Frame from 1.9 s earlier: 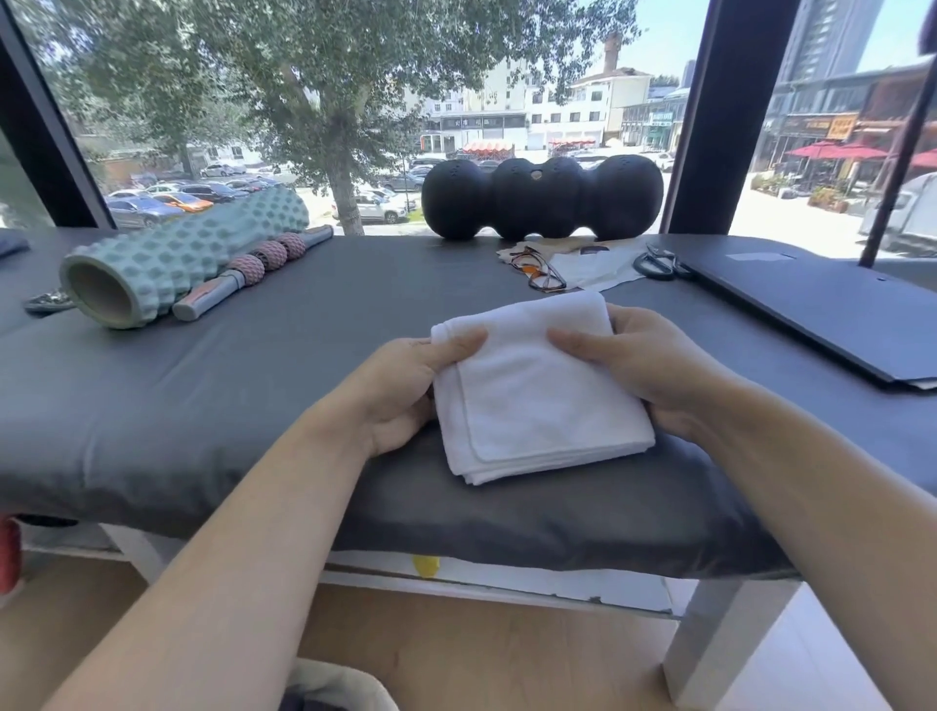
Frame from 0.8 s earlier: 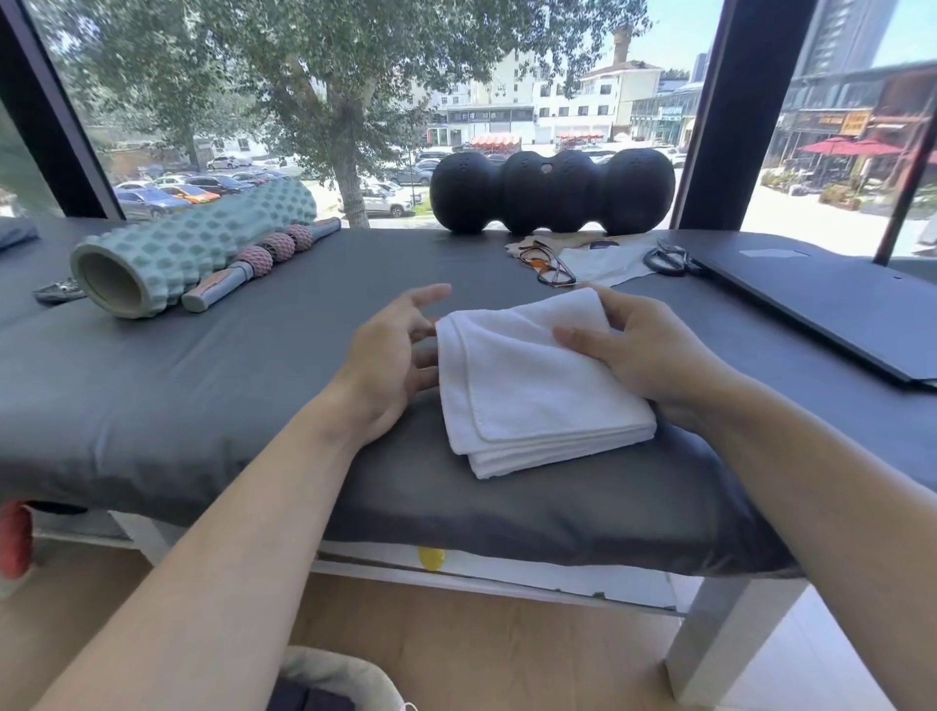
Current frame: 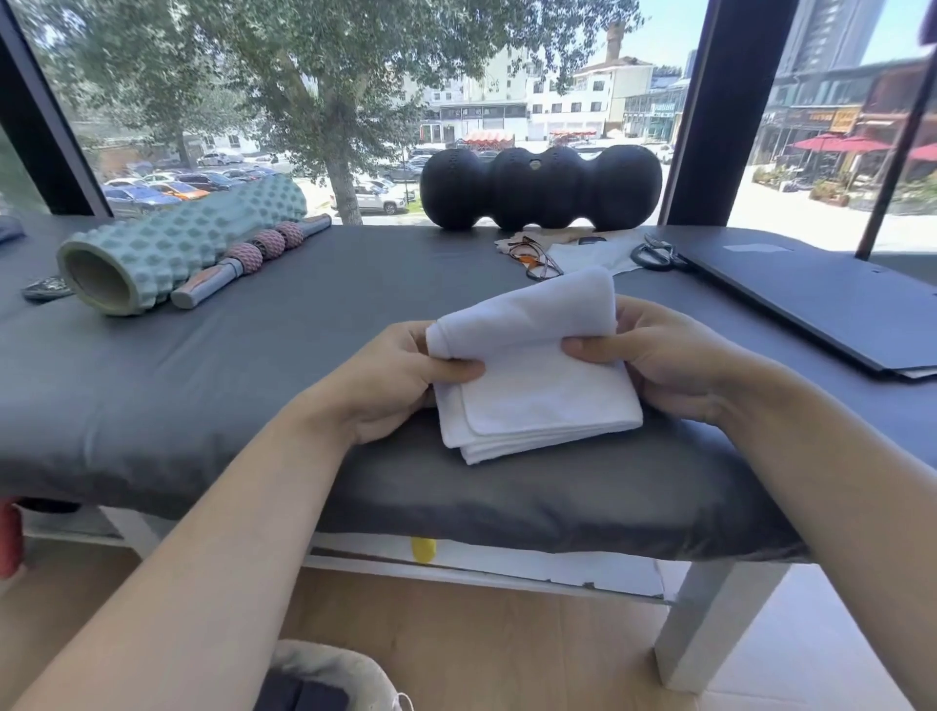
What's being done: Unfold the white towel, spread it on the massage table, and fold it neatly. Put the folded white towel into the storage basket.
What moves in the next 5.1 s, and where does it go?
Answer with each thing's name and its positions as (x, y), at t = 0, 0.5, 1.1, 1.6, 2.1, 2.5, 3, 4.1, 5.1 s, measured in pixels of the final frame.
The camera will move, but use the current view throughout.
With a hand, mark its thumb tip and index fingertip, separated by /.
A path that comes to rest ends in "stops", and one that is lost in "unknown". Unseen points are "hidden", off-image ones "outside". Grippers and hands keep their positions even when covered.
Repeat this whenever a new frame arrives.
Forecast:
white towel: (533, 364) (531, 384) (543, 399) (523, 362) (527, 379) (511, 357) (399, 435) outside outside
left hand: (478, 371)/(496, 344) (461, 386)/(495, 360) (502, 409)/(495, 386) (494, 398)/(502, 322) (504, 408)/(487, 385) (495, 380)/(465, 356) (443, 432)/(434, 386) (143, 648)/(139, 630) (162, 695)/(167, 648)
right hand: (568, 349)/(545, 319) (587, 382)/(560, 368) (584, 403)/(604, 396) (552, 398)/(537, 320) (561, 411)/(549, 352) (555, 370)/(562, 309) (431, 353)/(452, 291) outside/(172, 622) outside

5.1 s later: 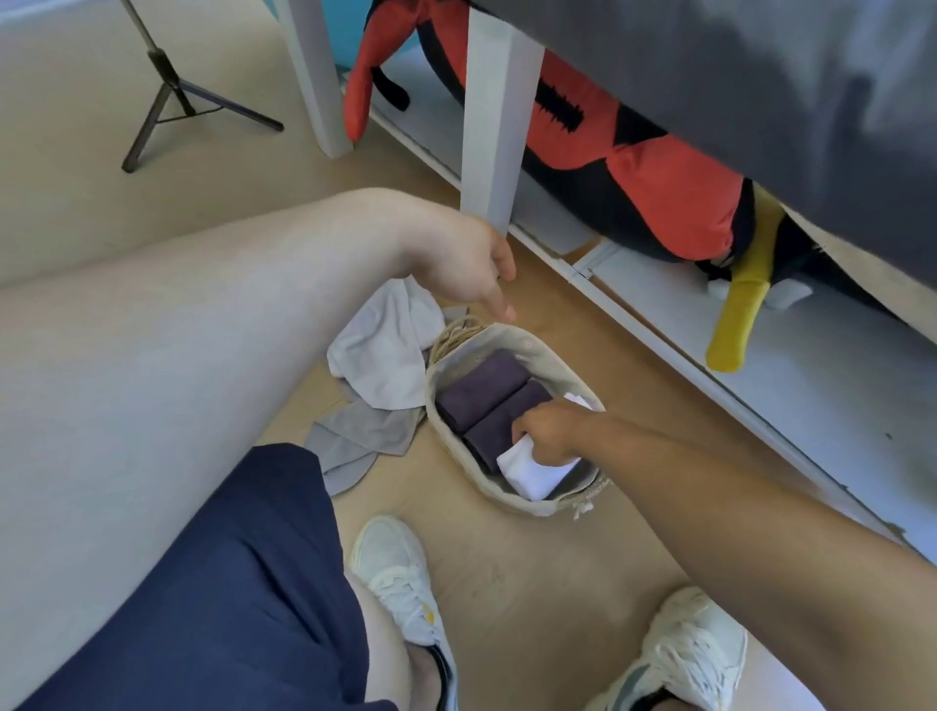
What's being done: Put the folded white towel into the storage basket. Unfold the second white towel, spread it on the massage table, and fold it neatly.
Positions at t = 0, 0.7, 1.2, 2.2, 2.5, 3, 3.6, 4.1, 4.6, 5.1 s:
white towel: (537, 462) (531, 467) (526, 468) (559, 440) (559, 440) (559, 440) (559, 440) (559, 440) (559, 440) hidden
white towel: (385, 344) (385, 344) (385, 344) (371, 317) (368, 310) (351, 236) hidden hidden hidden hidden
left hand: (515, 314)/(511, 276) (521, 324)/(517, 284) (525, 332)/(519, 299) (387, 406)/(380, 380) (383, 377)/(379, 381) (388, 197)/(405, 212) (817, 9)/(889, 5) unknown
right hand: (545, 443)/(517, 447) (536, 450)/(513, 448) (516, 458)/(560, 413) (412, 380)/(398, 360) (412, 395)/(398, 377) (417, 207)/(431, 219) unknown

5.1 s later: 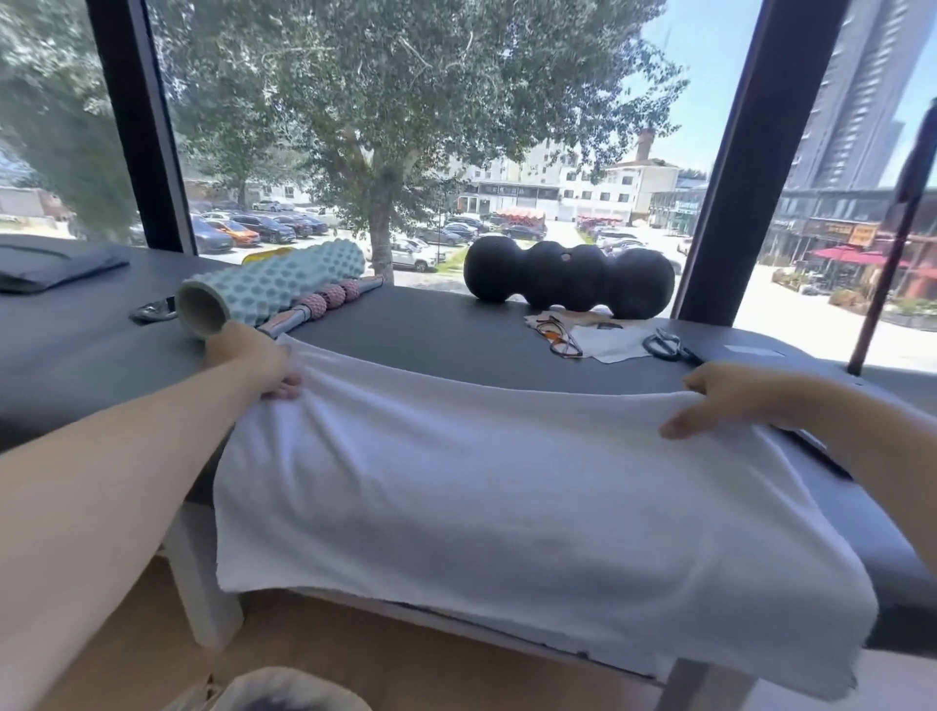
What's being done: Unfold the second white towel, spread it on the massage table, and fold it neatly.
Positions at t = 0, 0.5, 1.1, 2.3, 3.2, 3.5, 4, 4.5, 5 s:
white towel: (534, 506) (507, 477) (502, 468) (484, 459) (480, 463) (490, 463) (486, 458) (537, 461) (513, 455)
left hand: (282, 352)/(276, 365) (336, 368)/(306, 339) (354, 364)/(326, 352) (354, 392)/(333, 370) (358, 368)/(328, 355) (347, 355)/(341, 339) (774, 606)/(768, 505) (849, 534)/(870, 538) (663, 397)/(675, 441)
right hand: (666, 440)/(688, 427) (641, 389)/(645, 391) (645, 378)/(632, 378) (388, 392)/(412, 371) (610, 384)/(624, 371) (636, 393)/(647, 378) (687, 397)/(713, 404) (772, 385)/(779, 393) (628, 290)/(634, 301)

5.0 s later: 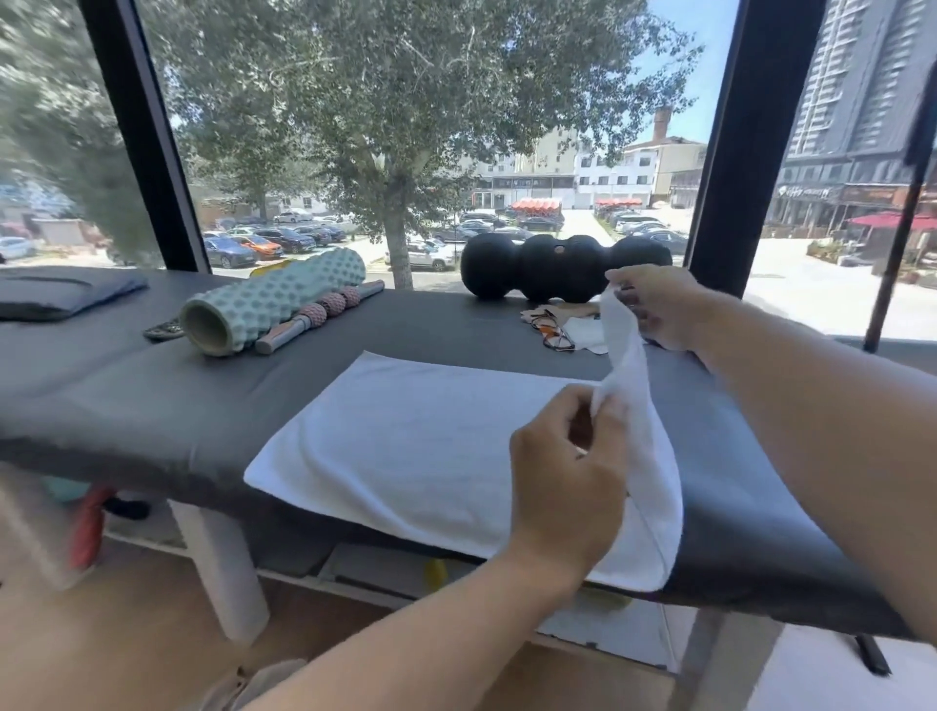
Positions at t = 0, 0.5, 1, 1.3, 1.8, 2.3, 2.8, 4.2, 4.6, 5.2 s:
white towel: (476, 452) (435, 446) (400, 456) (392, 459) (386, 462) (404, 462) (402, 459) (448, 475) (498, 522) (512, 485)
left hand: (613, 389)/(626, 431) (332, 386)/(339, 428) (269, 458)/(257, 484) (248, 443)/(248, 473) (248, 462)/(231, 475) (266, 459)/(245, 477) (251, 454)/(243, 490) (276, 419)/(273, 429) (403, 407)/(402, 417) (404, 360)/(408, 364)
right hand: (606, 280)/(611, 291) (422, 288)/(425, 296) (369, 345)/(372, 358) (381, 321)/(375, 335) (361, 354)/(365, 356) (372, 358)/(394, 353) (383, 343)/(402, 360) (488, 378)/(478, 378) (622, 438)/(626, 434) (619, 386)/(611, 378)

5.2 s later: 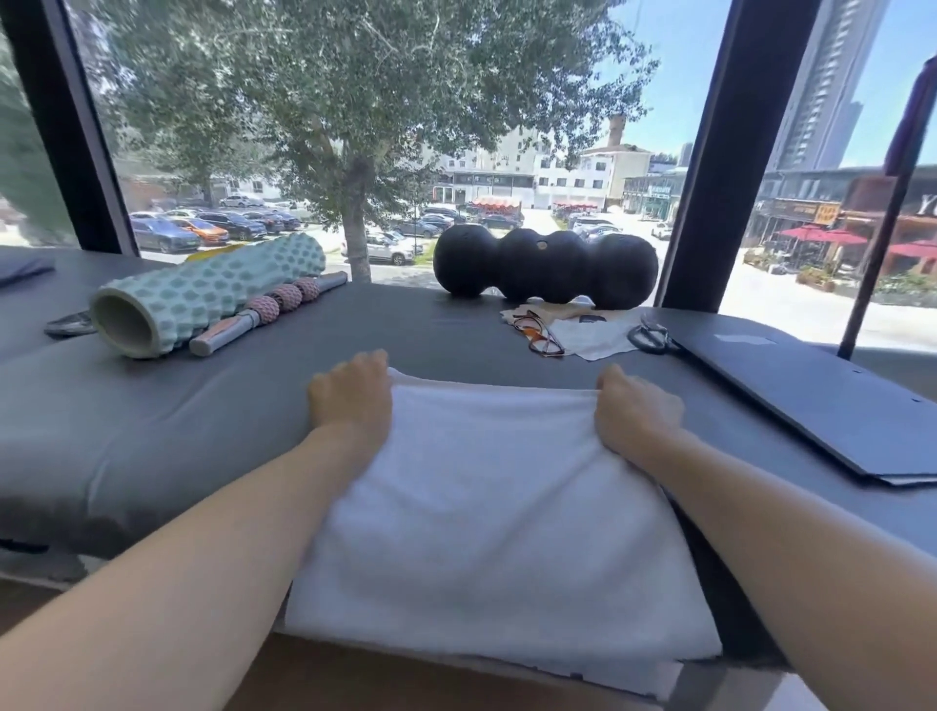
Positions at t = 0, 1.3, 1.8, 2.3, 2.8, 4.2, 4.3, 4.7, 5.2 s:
white towel: (501, 513) (516, 491) (507, 487) (499, 491) (517, 479) (509, 453) (508, 452) (516, 437) (529, 459)
left hand: (374, 368)/(379, 371) (475, 448)/(468, 418) (462, 622)/(472, 483) (328, 546)/(394, 488) (320, 472)/(338, 504) (397, 403)/(353, 419) (403, 405)/(362, 442) (383, 378)/(383, 383) (420, 390)/(393, 353)
right hand: (619, 398)/(608, 389) (555, 423)/(583, 396) (526, 504)/(517, 445) (604, 618)/(554, 537) (698, 492)/(698, 525) (598, 403)/(640, 437) (593, 404)/(640, 439) (631, 378)/(653, 409) (673, 418)/(665, 414)

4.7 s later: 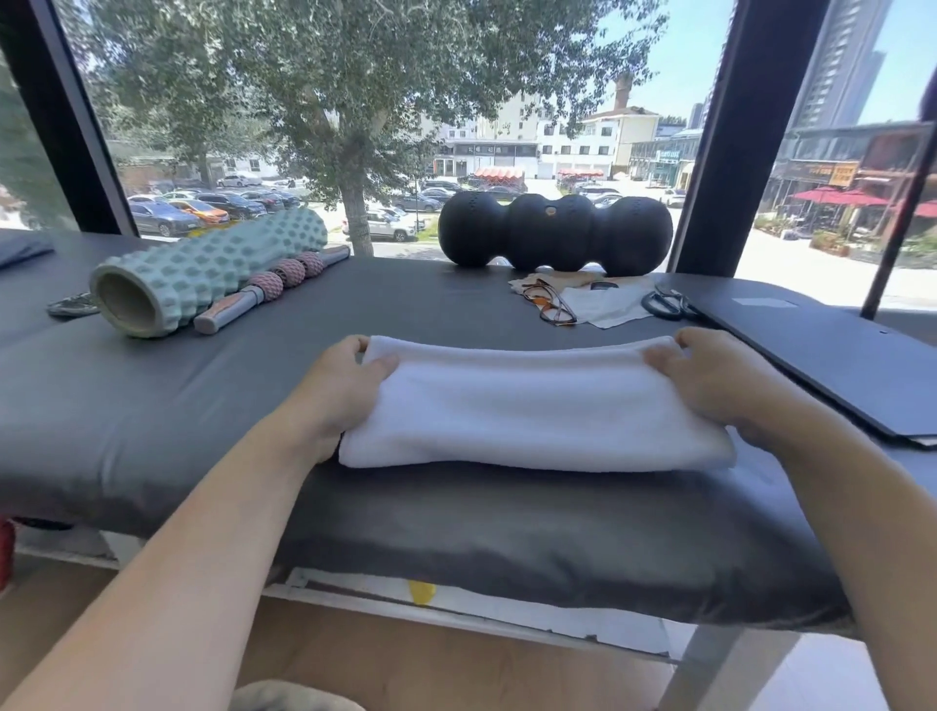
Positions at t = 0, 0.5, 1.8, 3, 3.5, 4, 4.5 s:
white towel: (530, 406) (544, 428) (564, 428) (582, 417) (496, 400) (499, 423) (507, 427)
left hand: (392, 349)/(393, 354) (431, 360)/(402, 323) (515, 372)/(504, 342) (544, 401)/(548, 388) (454, 355)/(450, 378) (446, 366)/(454, 354) (445, 375)/(487, 349)
right hand: (649, 342)/(671, 374) (692, 382)/(684, 379) (654, 388)/(721, 436) (594, 311)/(604, 293) (418, 437)/(452, 401) (509, 435)/(508, 406) (489, 468)/(471, 405)

